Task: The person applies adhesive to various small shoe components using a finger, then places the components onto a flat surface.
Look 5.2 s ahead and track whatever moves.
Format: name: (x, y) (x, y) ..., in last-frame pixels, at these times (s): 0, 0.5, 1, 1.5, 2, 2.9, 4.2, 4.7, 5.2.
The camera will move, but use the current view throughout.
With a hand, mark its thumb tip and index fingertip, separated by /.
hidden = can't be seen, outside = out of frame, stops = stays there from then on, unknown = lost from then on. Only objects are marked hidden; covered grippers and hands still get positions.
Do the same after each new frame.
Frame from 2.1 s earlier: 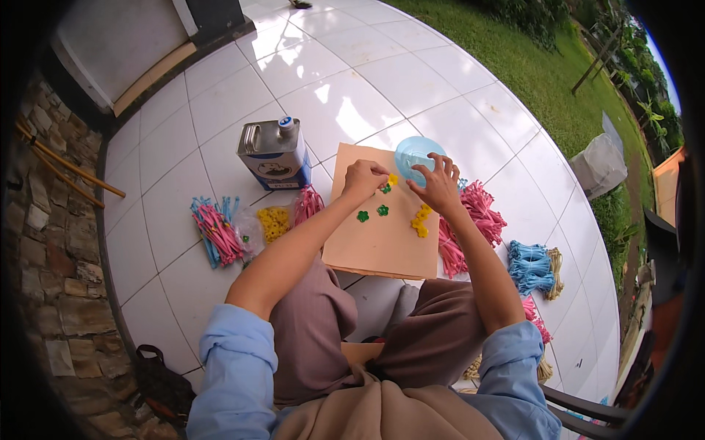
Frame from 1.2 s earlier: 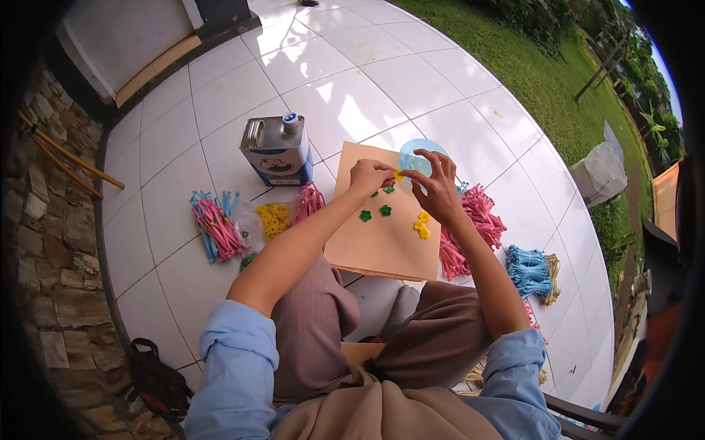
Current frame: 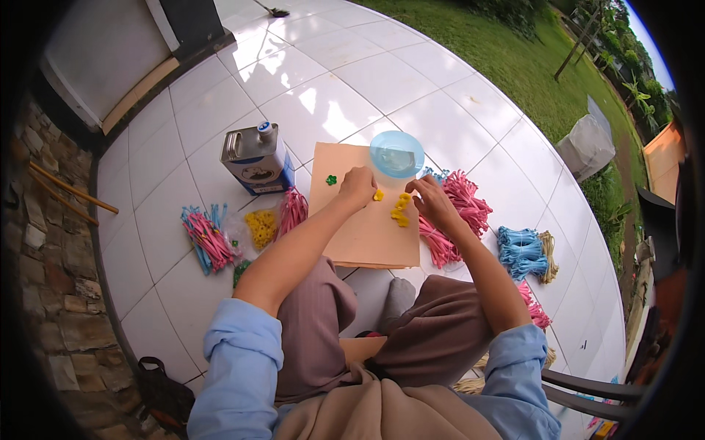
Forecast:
yellow plastic flower: (404, 198) (405, 185) (369, 166) (373, 167) (374, 166) (380, 182) stops
yellow plastic flower: (400, 206) (400, 206) (400, 206) (400, 206) (400, 206) (400, 206) (366, 164) (369, 164) (376, 163)
left hand: (371, 191)/(371, 187) (397, 188)/(398, 183) (366, 167)/(362, 165) (368, 169)/(367, 165) (368, 167)/(367, 163) (372, 177)/(372, 174) (362, 162)/(360, 159) (365, 166)/(365, 159) (370, 166)/(371, 160)
right hand: (416, 197)/(411, 191) (411, 185)/(414, 171) (387, 178)/(390, 162) (387, 177)/(389, 165) (393, 171)/(384, 161) (408, 193)/(403, 182) (406, 169)/(392, 165) (396, 168)/(385, 162) (396, 171)/(381, 165)

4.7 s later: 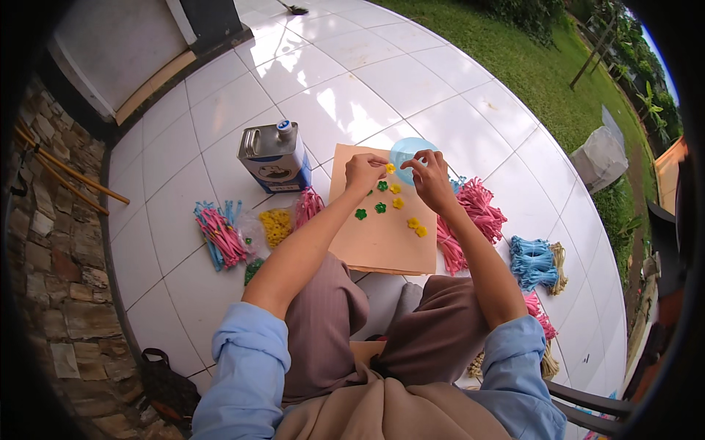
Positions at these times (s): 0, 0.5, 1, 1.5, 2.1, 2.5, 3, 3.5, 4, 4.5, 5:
yellow plastic flower: (390, 168) (397, 168) (398, 217) (395, 224) stops
yellow plastic flower: (413, 223) (413, 223) (413, 223) (411, 204) (388, 179) (388, 174) (393, 171) (410, 207) (411, 215) stops
yellow plastic flower: (421, 231) (421, 231) (421, 231) (421, 231) (421, 231) (421, 231) (421, 231) (421, 231) (427, 206) (387, 179) (395, 175)
left hand: (385, 169)/(385, 162) (390, 170)/(390, 164) (394, 209)/(395, 206) (403, 202)/(404, 198) (386, 178)/(380, 174) (383, 173)/(383, 169) (387, 173)/(389, 166) (404, 202)/(408, 199) (419, 204)/(419, 199) (381, 178)/(380, 175) (390, 176)/(388, 173)
right hand: (416, 174)/(405, 167) (415, 177)/(401, 170) (421, 210)/(419, 200) (414, 203)/(419, 186) (422, 174)/(409, 167) (421, 167)/(411, 162) (414, 175)/(399, 171) (429, 210)/(428, 197) (425, 203)/(437, 186) (423, 177)/(410, 170) (421, 176)/(410, 169)

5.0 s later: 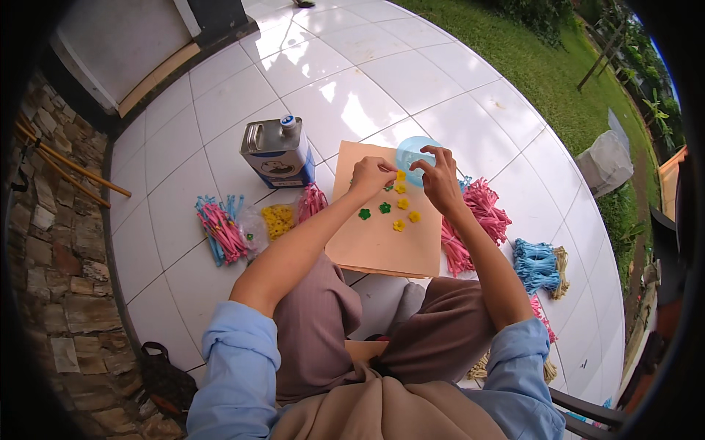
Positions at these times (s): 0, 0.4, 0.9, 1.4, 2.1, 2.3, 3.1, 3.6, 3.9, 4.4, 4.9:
yellow plastic flower: (400, 175) (408, 175) (410, 176) (420, 224) stops
pink sandal straps: hidden hidden hidden hidden hidden hidden hidden hidden (311, 216) (281, 187) (274, 172)
left hand: (394, 175)/(393, 171) (403, 174)/(400, 171) (403, 175)/(402, 174) (416, 218)/(416, 213) (410, 198)/(411, 199) (386, 189)/(386, 186) (296, 250)/(297, 246) (300, 222)/(297, 209) (298, 227)/(301, 215) (259, 191)/(269, 167) (269, 152)/(294, 151)
right hand: (427, 175)/(415, 169) (429, 180)/(415, 175) (431, 180)/(418, 177) (446, 197)/(440, 193) (438, 179)/(433, 172) (441, 154)/(450, 138) (318, 247)/(324, 230) (314, 230)/(328, 212) (309, 226)/(320, 210) (304, 197)/(317, 168) (456, 158)/(450, 132)

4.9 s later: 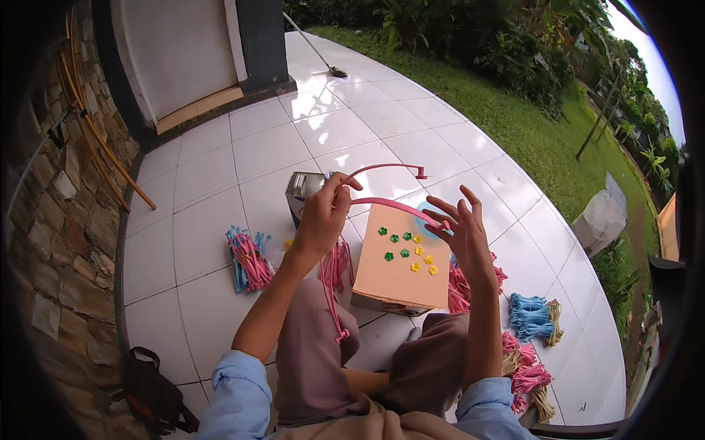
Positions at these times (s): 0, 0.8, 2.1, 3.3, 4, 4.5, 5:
pink sandal straps: (344, 201) (391, 238) (350, 241) (349, 236) (361, 240) (364, 242) (383, 231)
green plastic flower: (389, 256) (389, 256) (388, 258) (389, 247) (390, 238) (391, 239) (403, 224)
left hand: (346, 185)/(359, 190) (386, 244)/(380, 243) (355, 219)/(355, 231) (372, 228)/(361, 231) (382, 232)/(372, 234) (385, 231)/(380, 236) (388, 225)/(397, 227)
right hand: (463, 201)/(459, 189) (484, 221)/(496, 202) (392, 264)/(386, 244) (394, 257)/(393, 235) (400, 244)/(418, 216) (397, 241)/(417, 217) (413, 222)/(433, 202)

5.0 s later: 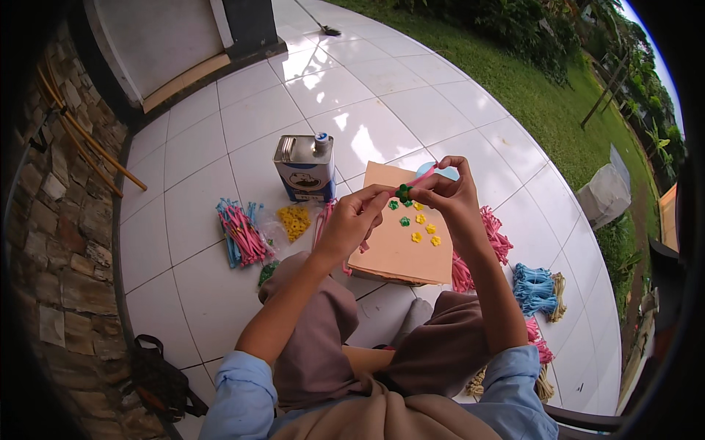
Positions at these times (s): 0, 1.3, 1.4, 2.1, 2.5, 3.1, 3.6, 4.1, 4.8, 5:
pink sandal straps: (380, 200) (376, 206) (377, 206) (377, 204) (374, 203) (368, 200) stops
green plastic flower: (403, 192) (401, 198) (401, 197) (401, 199) (400, 198) (391, 190) (387, 189) (392, 192) (396, 190) (389, 186)
left hand: (385, 193)/(396, 194) (392, 205)/(396, 201) (397, 207)/(395, 202) (392, 203)/(392, 201) (391, 200)/(391, 203) (385, 198)/(387, 201) (381, 195)/(385, 200) (384, 197)/(388, 205) (390, 196)/(395, 199) (380, 196)/(386, 199)
right hand: (415, 190)/(438, 167) (408, 195)/(433, 174) (407, 195)/(432, 175) (398, 194)/(419, 168) (401, 188)/(414, 164) (421, 180)/(426, 172) (459, 159)/(453, 166) (420, 181)/(428, 175) (411, 167)/(424, 146) (391, 186)/(414, 145)

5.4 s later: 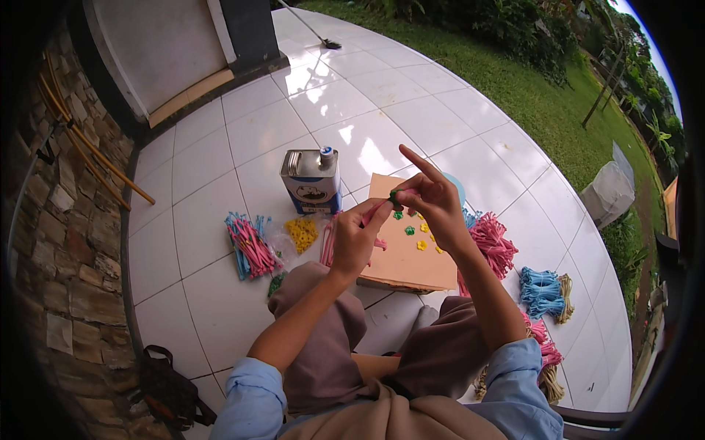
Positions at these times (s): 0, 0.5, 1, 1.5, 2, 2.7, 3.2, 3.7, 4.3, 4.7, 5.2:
pink sandal straps: (372, 211) (373, 213) (374, 213) (367, 211) (350, 197) (379, 213) (383, 218) stops
green plastic flower: (395, 198) (395, 201) (397, 201) (384, 196) (365, 169) (384, 207) (392, 211) (390, 214) (388, 217) (390, 220) (387, 213)
left hand: (389, 205)/(394, 208) (386, 210)/(390, 211) (390, 208)/(396, 213) (375, 204)/(386, 209) (350, 186)/(367, 179) (378, 210)/(384, 222) (385, 215)/(388, 227) (386, 221)/(386, 231) (385, 227)/(383, 234) (386, 228)/(383, 232) (383, 220)/(384, 231)
right hand: (397, 198)/(403, 151) (393, 200)/(408, 152) (412, 176)/(420, 155) (451, 155)/(448, 162) (412, 207)/(421, 199) (402, 197)/(424, 182) (407, 194)/(426, 185) (417, 190)/(430, 183) (402, 211)/(427, 180) (403, 210)/(428, 201) (397, 215)/(424, 199)

